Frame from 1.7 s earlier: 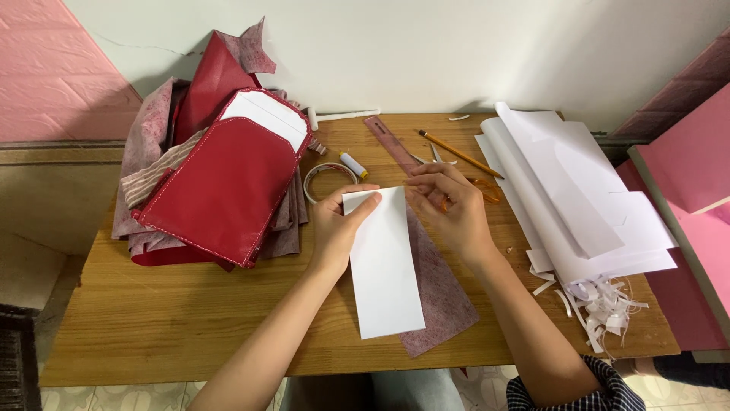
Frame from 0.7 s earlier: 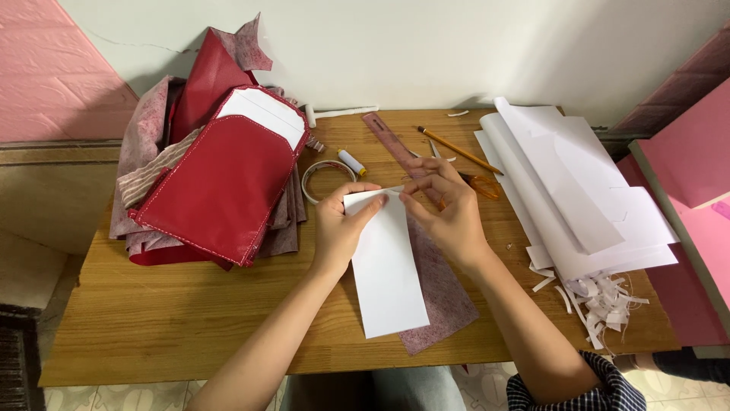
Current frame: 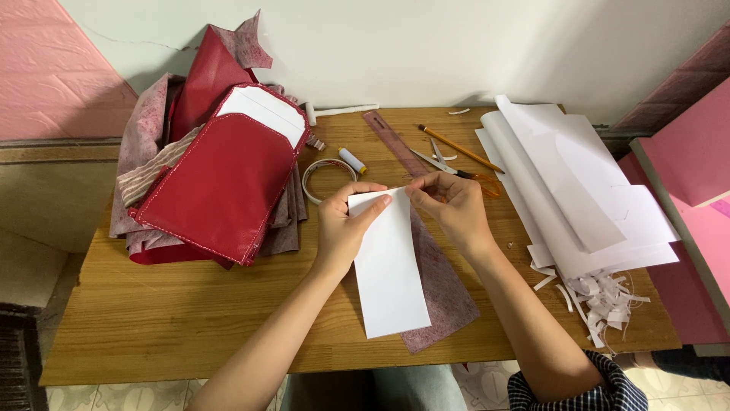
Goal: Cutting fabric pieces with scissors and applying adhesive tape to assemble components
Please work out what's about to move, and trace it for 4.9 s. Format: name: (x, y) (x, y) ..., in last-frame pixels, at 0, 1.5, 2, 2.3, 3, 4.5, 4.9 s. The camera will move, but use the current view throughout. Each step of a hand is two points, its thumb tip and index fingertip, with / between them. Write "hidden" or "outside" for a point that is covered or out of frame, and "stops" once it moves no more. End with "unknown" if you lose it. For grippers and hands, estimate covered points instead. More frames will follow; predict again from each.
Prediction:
roll of white tape: (328, 180) (327, 191) (358, 171) (388, 191) (344, 184) (350, 198) (349, 199)
orange-handled scissors: (462, 174) (462, 174) (462, 174) (462, 174) (462, 174) (411, 223) (412, 222)
left hand: (391, 200)/(384, 192) (313, 188)/(321, 173) (349, 196)/(351, 191) (380, 215)/(386, 211) (368, 197)/(367, 203) (360, 196)/(369, 199) (362, 197)/(371, 199)
right hand: (409, 192)/(410, 189) (451, 179)/(444, 176) (423, 187)/(419, 176) (419, 181)/(413, 166) (458, 173)/(479, 161) (399, 252)/(422, 242) (400, 246)/(425, 246)

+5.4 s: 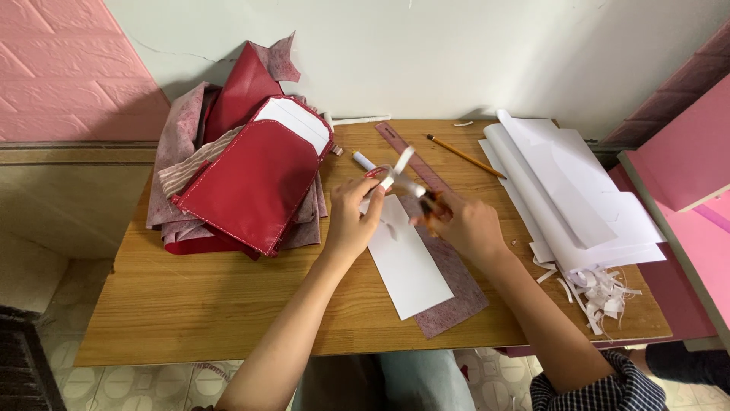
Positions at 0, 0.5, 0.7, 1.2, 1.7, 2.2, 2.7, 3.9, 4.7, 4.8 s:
roll of white tape: (375, 184) (345, 183) (339, 181) stops
orange-handled scissors: (427, 201) (428, 186) (423, 195) (417, 199) (422, 197) (413, 213) (407, 220) (406, 219) (410, 213) (412, 209)
narrow white tape strip: (404, 161) (397, 169) (388, 181) (387, 187) (370, 173) (370, 168) (377, 171) (375, 171) (373, 171) (370, 176)
left hand: (383, 188)/(387, 190) (363, 177)/(367, 172) (374, 185)/(376, 181) (382, 195)/(380, 192) (370, 181)/(368, 179) (370, 176)/(369, 172) (381, 179)/(379, 175) (379, 178)/(377, 175) (377, 179)/(375, 177) (373, 181)/(371, 179)
right hand: (425, 220)/(443, 211) (450, 199)/(446, 175) (445, 205)/(440, 179) (441, 210)/(434, 181) (449, 205)/(443, 189) (403, 227)/(411, 236) (397, 233)/(416, 244) (391, 233)/(414, 245) (397, 233)/(426, 232) (399, 229)/(428, 230)

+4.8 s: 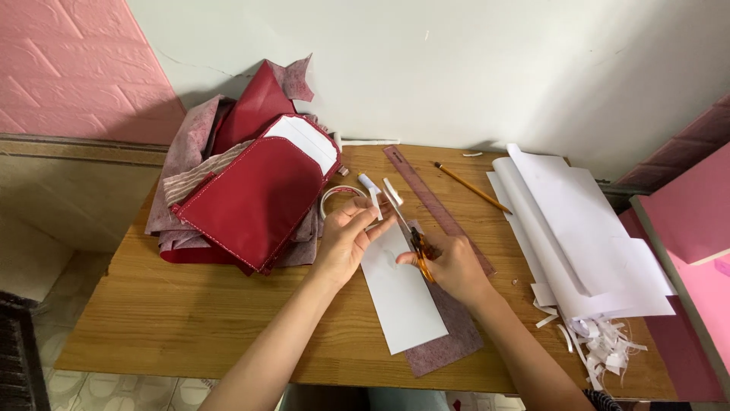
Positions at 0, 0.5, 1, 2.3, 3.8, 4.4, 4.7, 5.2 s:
white rectangular card: (401, 292) (401, 292) (401, 292) (401, 292) (427, 290) (485, 272) (472, 280) (463, 268)
orange-handled scissors: (415, 240) (467, 204) (398, 203) stops
mauve fabric piece: (453, 328) (453, 328) (453, 328) (453, 328) (437, 261) (457, 313) stops
narrow white tape strip: (375, 204) (381, 219) (405, 244) hidden (479, 257) (550, 218) (499, 229) (422, 245)
narrow white tape strip: (392, 192) (455, 175) (401, 181) stops
left hand: (377, 209)/(376, 207) (367, 203)/(377, 224) (394, 223)/(399, 249) (380, 232)/(386, 212) (377, 244)/(384, 227) (421, 247)/(429, 238) (417, 257)/(424, 242) (415, 252)/(421, 234)
right hand: (400, 259)/(431, 263) (467, 226)/(490, 210) (434, 227)/(430, 216) (561, 243)/(584, 225) (445, 332)/(483, 265) (542, 266)/(556, 230) (520, 248)/(526, 230) (440, 243)/(433, 247)

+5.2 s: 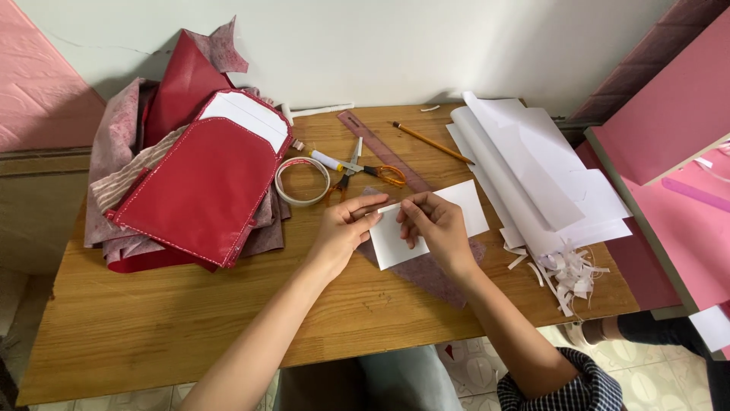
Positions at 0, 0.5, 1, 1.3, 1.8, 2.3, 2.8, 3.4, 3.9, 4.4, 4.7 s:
left hand: (382, 215)/(386, 196) (388, 216)/(392, 198) (390, 213)/(394, 198) (391, 213)/(395, 199) (394, 212)/(398, 198) (394, 212)/(397, 199) (392, 211)/(395, 198) (393, 211)/(396, 198) (393, 212)/(396, 199) (399, 217)/(397, 202) (391, 215)/(389, 206)

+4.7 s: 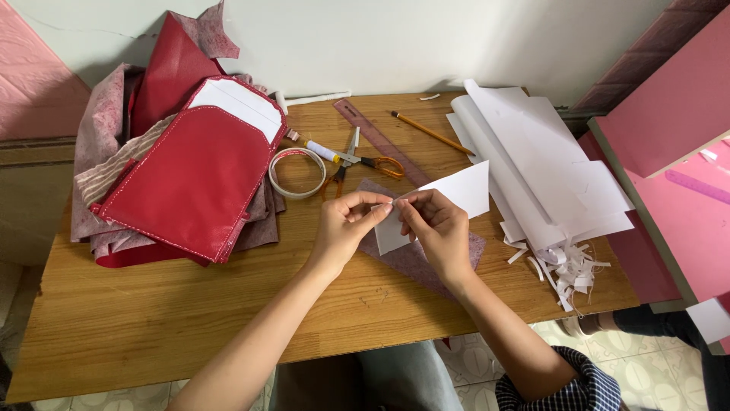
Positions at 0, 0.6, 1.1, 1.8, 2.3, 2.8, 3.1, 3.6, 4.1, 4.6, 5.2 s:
white rectangular card: (433, 207) (429, 205) (423, 213) (410, 241) stops
narrow white tape strip: (357, 137) (357, 137) (357, 137) (357, 137) (352, 138) (362, 135) (370, 133) (387, 129) (407, 233) (406, 233) (404, 224)
left hand: (387, 210)/(385, 201) (386, 210)/(386, 200) (381, 205)/(381, 197) (382, 221)/(374, 201) (386, 227)/(378, 210) (382, 225)/(376, 213) (382, 221)/(378, 210) (373, 205)/(372, 201) (386, 227)/(398, 238) (389, 242)/(391, 241) (378, 213)/(389, 234)
right hand: (400, 202)/(402, 204) (394, 203)/(403, 203) (400, 197)/(406, 184) (366, 131)/(364, 123) (362, 137)/(353, 126) (357, 133)/(350, 134) (362, 141)/(364, 139) (381, 140)/(380, 134) (428, 231)/(419, 228) (439, 221)/(438, 210) (423, 219)/(421, 221)

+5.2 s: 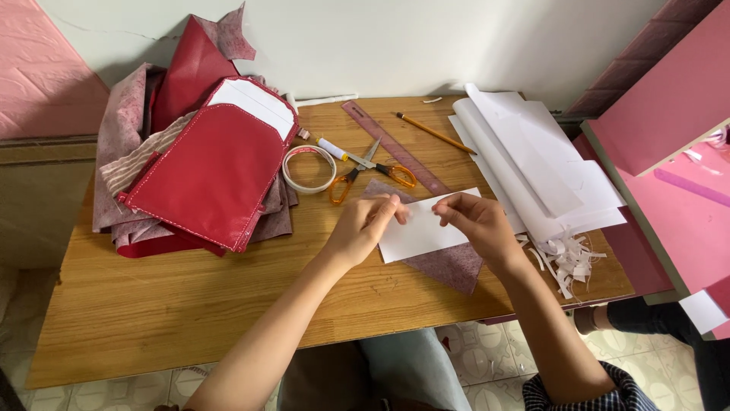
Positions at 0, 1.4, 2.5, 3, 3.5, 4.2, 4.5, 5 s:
white rectangular card: (428, 228) (394, 190) (395, 192) (395, 192) (395, 193) (396, 192) (396, 181) (390, 200)
narrow white tape strip: (420, 211) (374, 177) (377, 178) (376, 178) (376, 178) (376, 181) hidden hidden
left hand: (397, 198)/(407, 220) (378, 181)/(375, 171) (383, 181)/(381, 176) (380, 182)/(379, 176) (379, 182)/(381, 175) (380, 184)/(383, 177) (371, 179)/(375, 172) (383, 186)/(385, 178)
right hand: (437, 207)/(435, 209) (389, 174)/(388, 173) (393, 173)/(397, 169) (391, 175)/(395, 170) (392, 171)/(397, 167) (392, 172)/(397, 167) (420, 152)/(430, 146) (395, 176)/(402, 172)

